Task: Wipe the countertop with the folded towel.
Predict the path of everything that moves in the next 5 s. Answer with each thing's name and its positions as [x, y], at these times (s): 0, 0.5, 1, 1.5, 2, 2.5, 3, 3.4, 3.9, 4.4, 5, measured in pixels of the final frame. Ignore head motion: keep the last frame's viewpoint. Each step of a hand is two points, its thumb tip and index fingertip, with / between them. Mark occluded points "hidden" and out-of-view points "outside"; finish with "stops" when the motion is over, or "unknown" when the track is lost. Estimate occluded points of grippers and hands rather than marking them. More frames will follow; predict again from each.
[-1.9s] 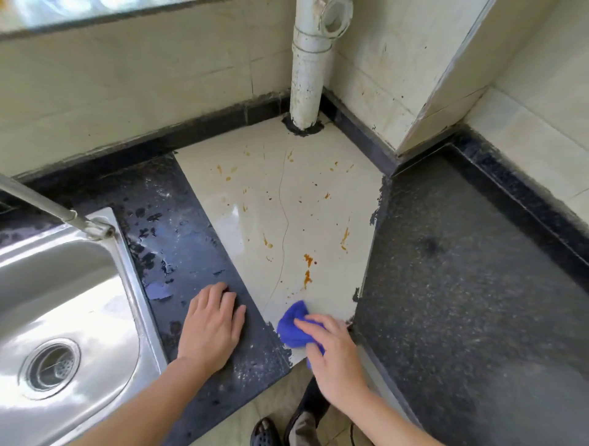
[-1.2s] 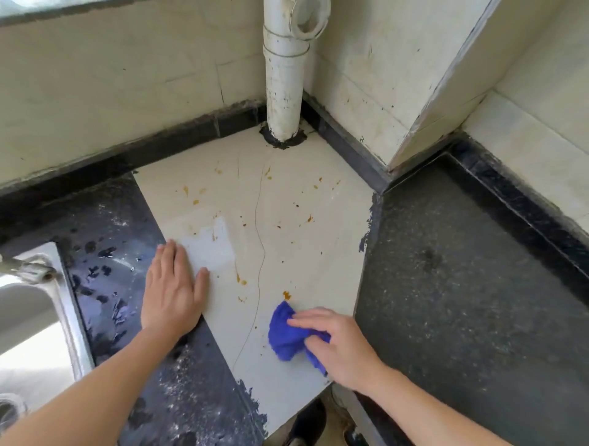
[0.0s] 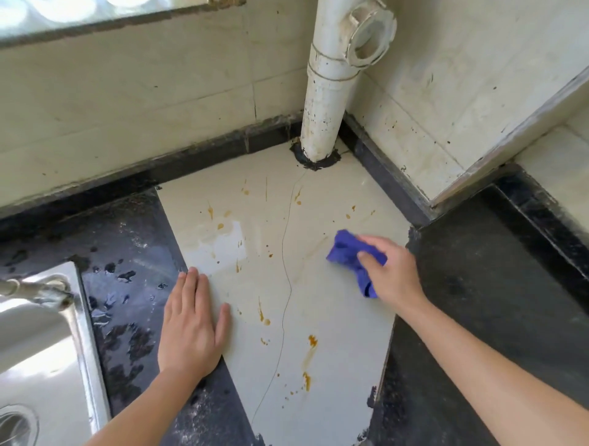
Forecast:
blue towel: [355, 258] [295, 255] [347, 161] [419, 237] [331, 208] [320, 167] [342, 149] [278, 182] [287, 191] [247, 206] [146, 190]
right hand: [363, 252]/[357, 235] [298, 255]/[289, 246] [364, 174]/[355, 152] [442, 267]/[421, 240] [323, 228]/[331, 207] [316, 185]/[322, 166] [349, 159]/[352, 143] [296, 188]/[281, 166] [299, 188]/[279, 181] [249, 193]/[242, 182] [154, 181]/[170, 165]

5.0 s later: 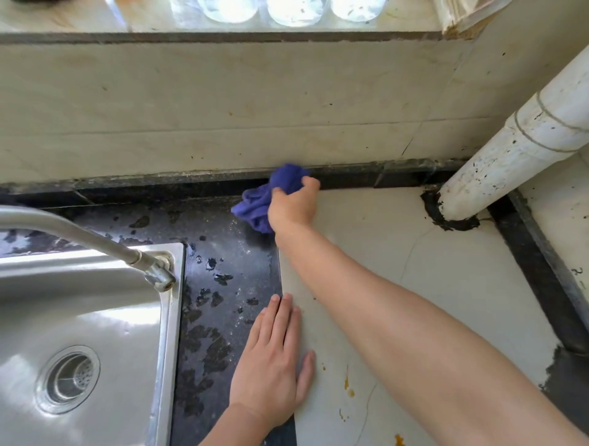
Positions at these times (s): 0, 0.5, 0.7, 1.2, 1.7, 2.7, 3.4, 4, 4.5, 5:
blue towel: [269, 198] [354, 200] [335, 276] [271, 221] [407, 236] [307, 380] outside outside outside outside
left hand: [309, 353]/[291, 312] [308, 352]/[291, 311] [308, 354]/[291, 313] [307, 353]/[291, 312] [308, 350]/[290, 311] outside/[251, 404] outside/[250, 403] outside/[249, 405] outside/[250, 404] outside
right hand: [281, 192]/[298, 179] [364, 215]/[355, 194] [345, 269]/[319, 259] [286, 231]/[267, 213] [409, 239]/[405, 214] [339, 407]/[304, 382] outside outside outside outside

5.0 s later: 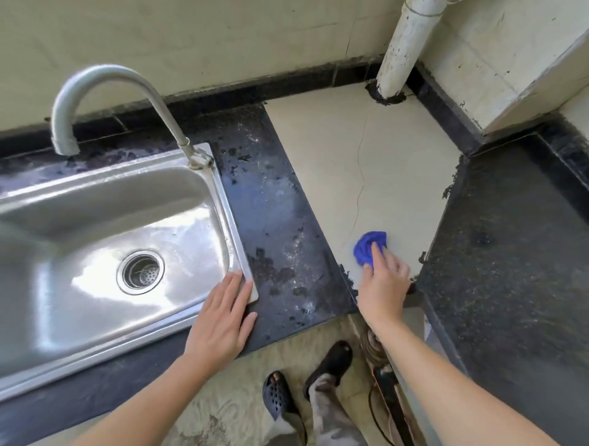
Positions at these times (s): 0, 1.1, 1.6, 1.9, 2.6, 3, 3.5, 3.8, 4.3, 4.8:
blue towel: [370, 248] [272, 201] [279, 306] [297, 173] [276, 175] [240, 152] [232, 110] [202, 126] [214, 133] [236, 121]
left hand: [254, 311]/[245, 283] [252, 310]/[242, 279] [243, 296]/[241, 279] [245, 218]/[228, 209] [250, 214]/[226, 200] stops
right hand: [367, 269]/[371, 250] [278, 200]/[268, 182] [294, 307]/[272, 306] [297, 158]/[286, 150] [277, 170]/[259, 162] [254, 165]/[239, 154] [232, 125]/[230, 108] [217, 132]/[199, 124] [232, 138]/[214, 129] [243, 125]/[237, 113]

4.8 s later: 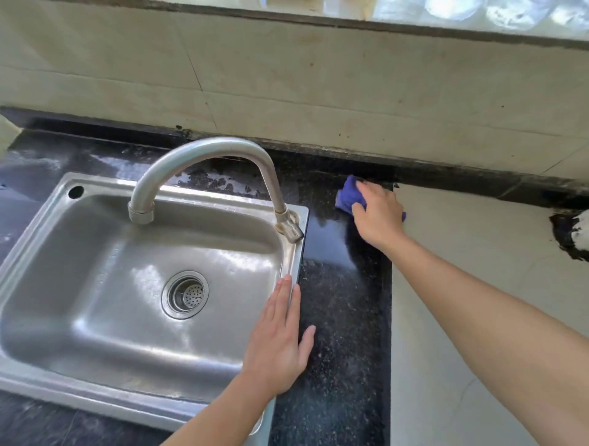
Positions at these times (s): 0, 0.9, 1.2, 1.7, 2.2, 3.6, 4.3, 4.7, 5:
blue towel: [351, 196] [317, 231] [298, 287] outside outside outside outside [24, 427] outside
left hand: [312, 324]/[295, 285] [166, 402]/[175, 368] [165, 402]/[176, 372] [163, 407]/[172, 376] [162, 412]/[175, 367] outside/[29, 364] [1, 412]/[31, 363] outside/[28, 363] outside
right hand: [357, 206]/[356, 187] [315, 240]/[329, 218] [279, 307]/[305, 280] outside/[279, 438] outside outside outside/[129, 432] outside/[35, 416] outside

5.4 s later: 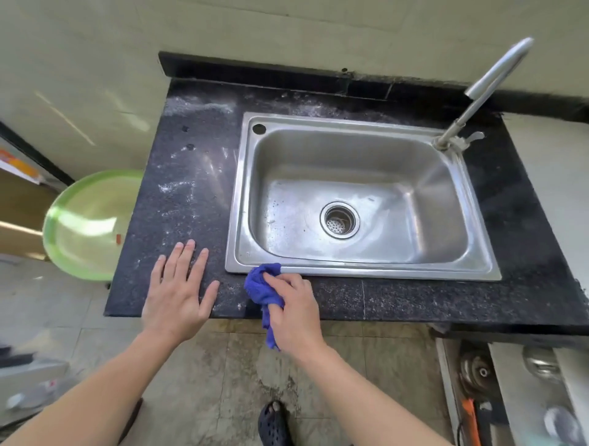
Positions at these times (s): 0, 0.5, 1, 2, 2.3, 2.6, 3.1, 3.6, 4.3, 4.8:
blue towel: [264, 292] [254, 285] [221, 277] [173, 241] [110, 250] [128, 257] [201, 233] [207, 156] [160, 157] [151, 122]
left hand: [213, 281]/[200, 255] [206, 278]/[199, 254] [241, 287]/[223, 261] [180, 264]/[178, 244] [116, 271]/[115, 252] [130, 278]/[125, 253] [151, 216]/[166, 220] [132, 239]/[127, 236] [134, 238]/[125, 236] [131, 232]/[123, 235]
right hand: [274, 297]/[265, 274] [253, 308]/[258, 276] [314, 258]/[312, 243] [278, 248]/[272, 236] [244, 233]/[243, 218] [242, 249]/[237, 231] [213, 232]/[223, 210] [225, 167]/[214, 149] [173, 169]/[155, 160] [162, 138]/[148, 127]

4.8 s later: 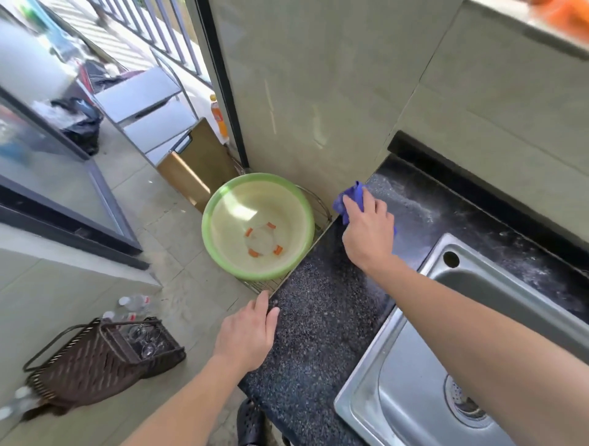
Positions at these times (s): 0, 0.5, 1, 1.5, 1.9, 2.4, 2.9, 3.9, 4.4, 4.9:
blue towel: [352, 202] [429, 212] [449, 208] [423, 188] [389, 185] [372, 163] [495, 221] [544, 277] [484, 222] outside
left hand: [279, 307]/[267, 286] [313, 259]/[307, 238] [355, 223]/[340, 200] [356, 222]/[339, 199] [355, 223]/[337, 199] [355, 223]/[339, 198] [356, 224]/[339, 201] [439, 243]/[426, 222] [443, 252]/[426, 223] [439, 241]/[419, 226]
right hand: [353, 224]/[346, 203] [441, 227]/[431, 214] [456, 223]/[449, 208] [434, 203]/[424, 184] [400, 206]/[388, 194] [383, 178]/[379, 171] [499, 236]/[502, 220] [546, 303]/[536, 295] [494, 243]/[482, 241] outside

